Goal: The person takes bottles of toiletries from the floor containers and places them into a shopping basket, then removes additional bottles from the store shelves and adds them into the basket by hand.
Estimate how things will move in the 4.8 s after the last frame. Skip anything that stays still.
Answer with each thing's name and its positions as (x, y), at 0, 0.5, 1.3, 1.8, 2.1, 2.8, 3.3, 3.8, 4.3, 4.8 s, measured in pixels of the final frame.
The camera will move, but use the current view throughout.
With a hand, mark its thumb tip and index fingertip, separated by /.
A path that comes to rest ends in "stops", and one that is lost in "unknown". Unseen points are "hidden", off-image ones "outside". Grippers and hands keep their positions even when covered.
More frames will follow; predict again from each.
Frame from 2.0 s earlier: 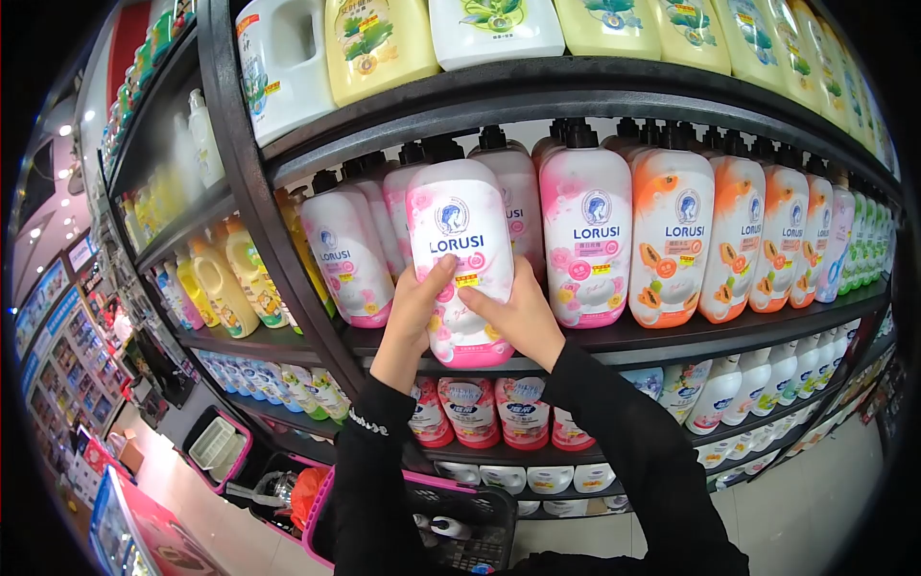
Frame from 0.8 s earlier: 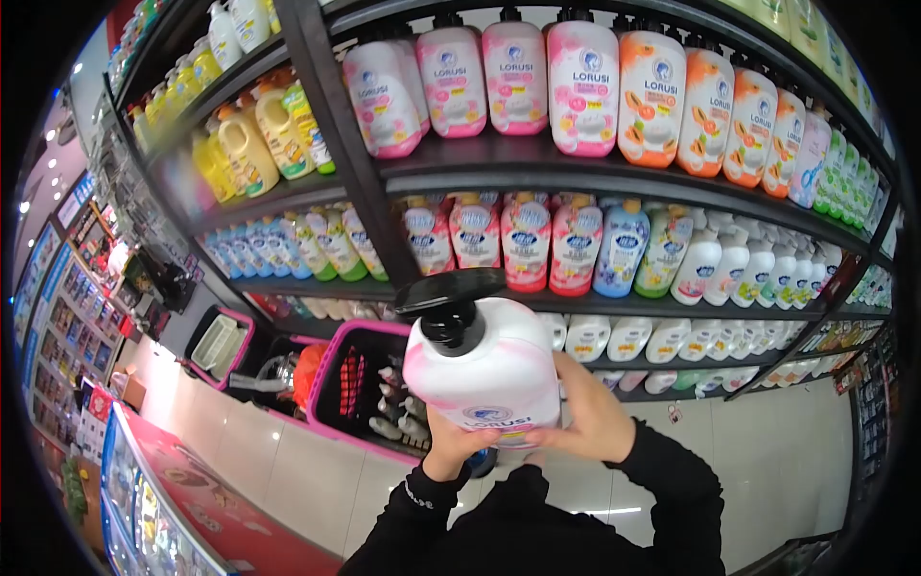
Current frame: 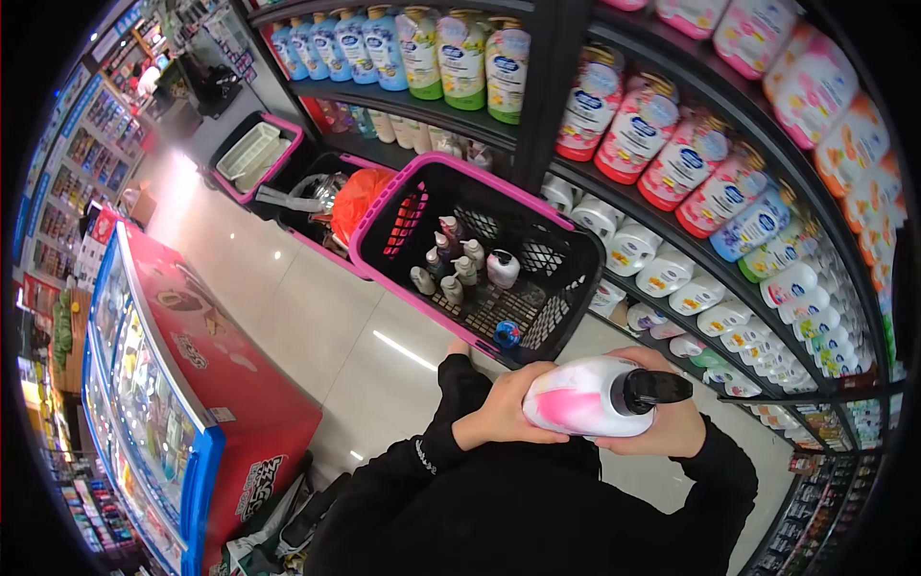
pink and white LORUSI pump bottle: (590, 397) (498, 277) (491, 275) (495, 293) stops
left hand: (564, 438)/(559, 369) (478, 301)/(487, 252) (475, 259)/(502, 267) (481, 277)/(497, 286) (482, 281)/(497, 287) (478, 276)/(495, 275) (478, 288)/(483, 290) (481, 291)/(487, 283) (554, 405)/(562, 396) (588, 466)/(599, 447)
right hand: (602, 446)/(613, 355) (491, 289)/(505, 227) (487, 288)/(502, 258) (493, 304)/(513, 286) (499, 305)/(511, 288) (499, 304)/(516, 293) (484, 317)/(490, 310) (478, 343)/(485, 325) (554, 462)/(568, 439) (596, 507)/(613, 489)

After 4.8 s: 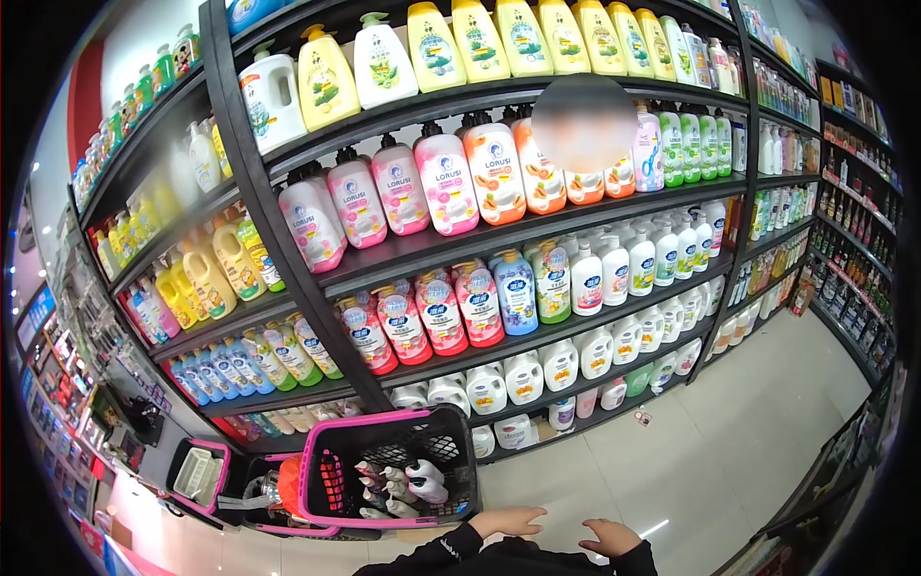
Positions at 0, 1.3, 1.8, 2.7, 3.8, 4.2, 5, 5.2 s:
pink and white LORUSI pump bottle: (448, 181) (448, 181) (443, 180) (436, 179) (423, 194) (418, 236) (507, 393) (524, 454)
left hand: (541, 528)/(546, 513) (442, 284)/(443, 266) (445, 195)/(429, 187) (436, 192)/(426, 187) (419, 198)/(420, 196) (421, 252)/(417, 246) (515, 446)/(495, 396) (529, 500)/(509, 452)
right hand: (578, 544)/(584, 524) (509, 313)/(504, 288) (471, 244)/(469, 211) (462, 229)/(467, 191) (433, 217)/(444, 188) (436, 271)/(446, 232) (523, 419)/(519, 339) (530, 478)/(515, 415)

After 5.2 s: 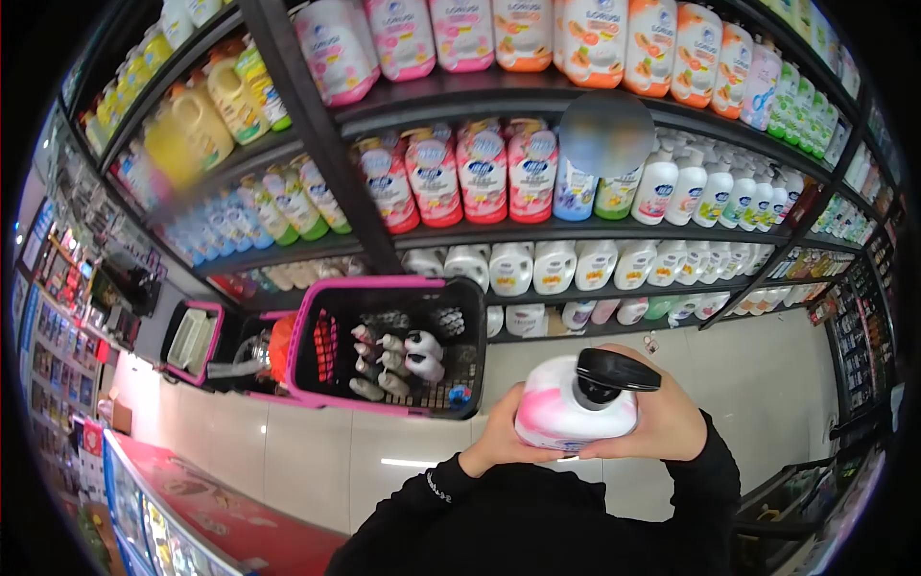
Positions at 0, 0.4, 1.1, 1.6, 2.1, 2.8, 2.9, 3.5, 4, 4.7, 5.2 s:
pink and white LORUSI pump bottle: (577, 403) (527, 436) (367, 361) (363, 356) (362, 371) (400, 374) (403, 377) (416, 389) stops
left hand: (560, 453)/(549, 383) (527, 481)/(511, 425) (385, 396)/(379, 355) (372, 372)/(387, 371) (361, 366)/(377, 374) (394, 372)/(405, 377) (397, 373)/(407, 378) (412, 378)/(415, 386) (411, 365)/(412, 377) (403, 372)/(404, 385) (385, 389)/(389, 378)
right hand: (587, 451)/(590, 357) (540, 478)/(535, 400) (363, 376)/(360, 327) (353, 364)/(350, 327) (370, 391)/(355, 362) (423, 381)/(416, 362) (422, 376)/(422, 373) (426, 379)/(422, 389) (431, 384)/(428, 390) (430, 381)/(438, 384) (401, 399)/(407, 395)

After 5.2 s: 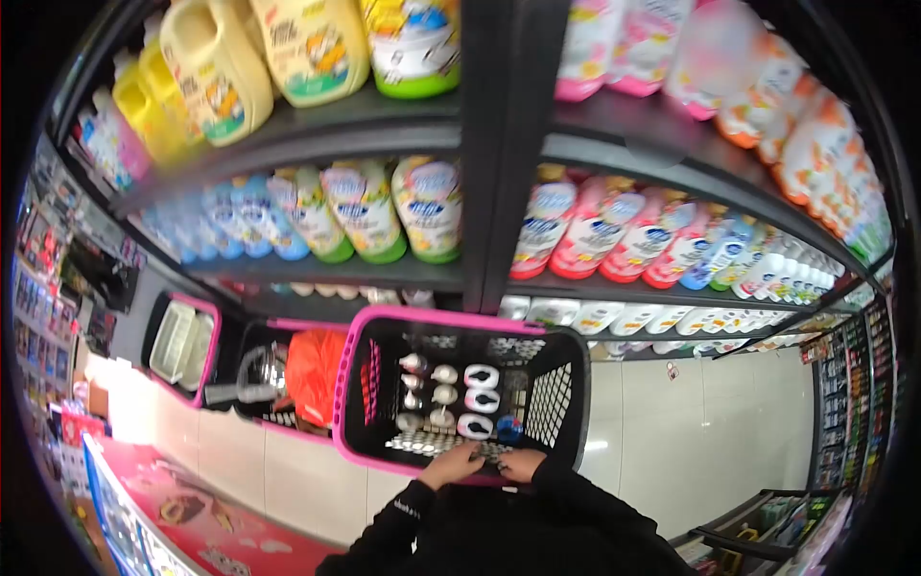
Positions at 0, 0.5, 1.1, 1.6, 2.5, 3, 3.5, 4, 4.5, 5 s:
orange and white LORUSI pump bottle: (760, 89) (760, 89) (760, 89) (760, 89) (760, 89) (745, 109) (737, 106) (736, 106) (738, 114) (734, 162)
left hand: (482, 462)/(480, 444) (566, 486)/(561, 460) (639, 514)/(639, 491) (677, 455)/(676, 434) (777, 304)/(779, 264) (819, 174)/(800, 119) (822, 170)/(798, 124) (820, 170)/(805, 131) (835, 176)/(816, 144) (835, 219)/(811, 182)
right hand: (501, 473)/(503, 464) (592, 508)/(587, 488) (664, 522)/(665, 504) unknown

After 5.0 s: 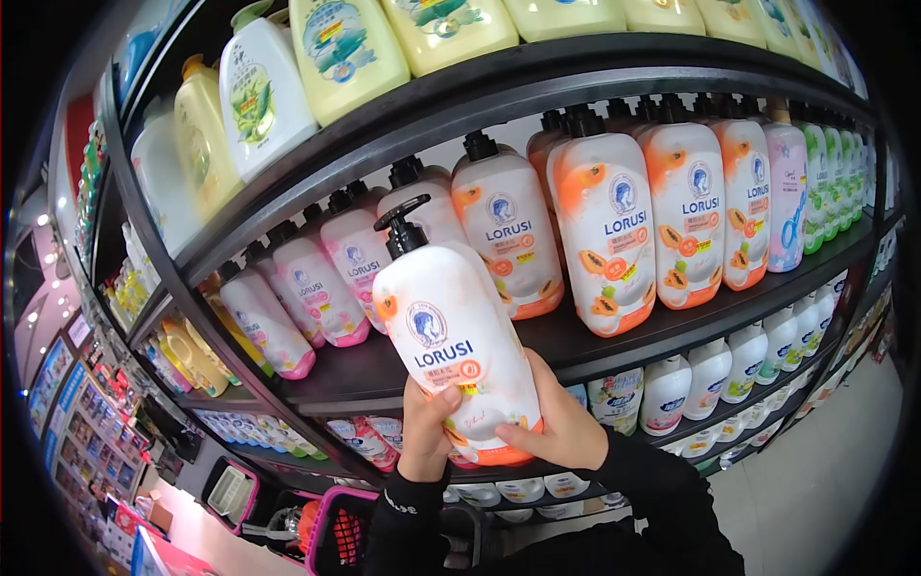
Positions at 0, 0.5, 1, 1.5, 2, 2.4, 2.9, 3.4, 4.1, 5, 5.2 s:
orange and white LORUSI pump bottle: (455, 350) (428, 458) (500, 563) outside outside outside outside outside (395, 568) (432, 552) (439, 551)
left hand: (456, 391)/(455, 348) (435, 516)/(429, 456) outside/(478, 545) outside outside outside outside/(361, 575) outside/(378, 575) outside/(398, 558) (427, 551)/(439, 551) (434, 549)/(446, 551)
right hand: (501, 432)/(510, 349) (467, 535)/(477, 467) outside/(556, 533) outside outside outside outside/(329, 559) outside/(358, 559) outside/(390, 550) (435, 567)/(429, 546) (455, 562)/(443, 543)

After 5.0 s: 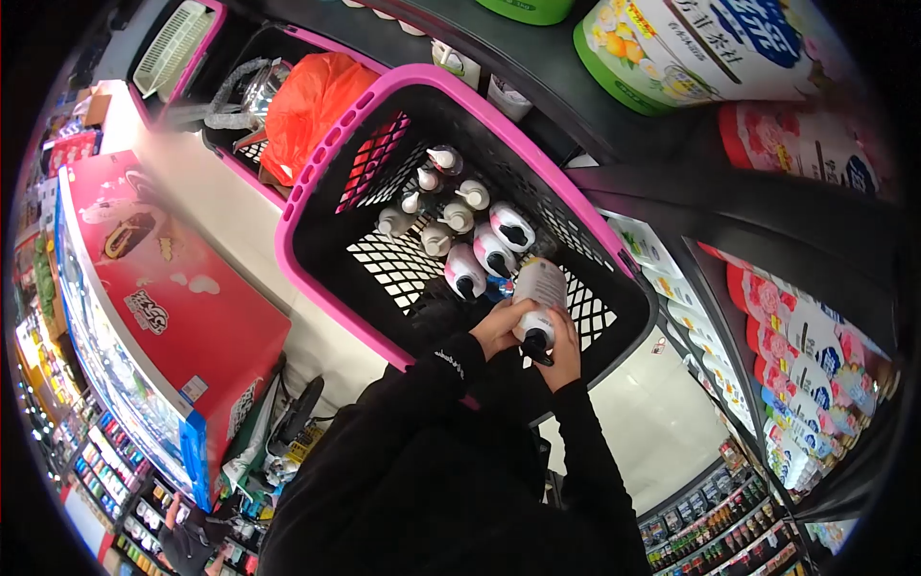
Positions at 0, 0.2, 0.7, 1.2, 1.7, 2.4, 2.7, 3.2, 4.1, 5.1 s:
orange and white LORUSI pump bottle: (538, 302) (539, 294) (539, 282) (545, 268) (549, 266) (545, 265) (545, 265) (545, 265) (545, 265) hidden
left hand: (536, 302)/(541, 299) (540, 294)/(540, 289) (552, 285)/(536, 280) (557, 268)/(539, 264) (558, 251)/(550, 254) (528, 323)/(527, 329) (490, 387)/(499, 377) (533, 494)/(550, 469) (567, 535)/(580, 519) (752, 507)/(768, 485)
right hand: (535, 344)/(553, 308) (560, 346)/(568, 306) (541, 329)/(550, 297) (540, 312)/(549, 285) (547, 295)/(557, 265) (518, 348)/(534, 320) (484, 422)/(501, 395) (523, 509)/(544, 492) (574, 567)/(584, 562) (743, 531)/(760, 528)

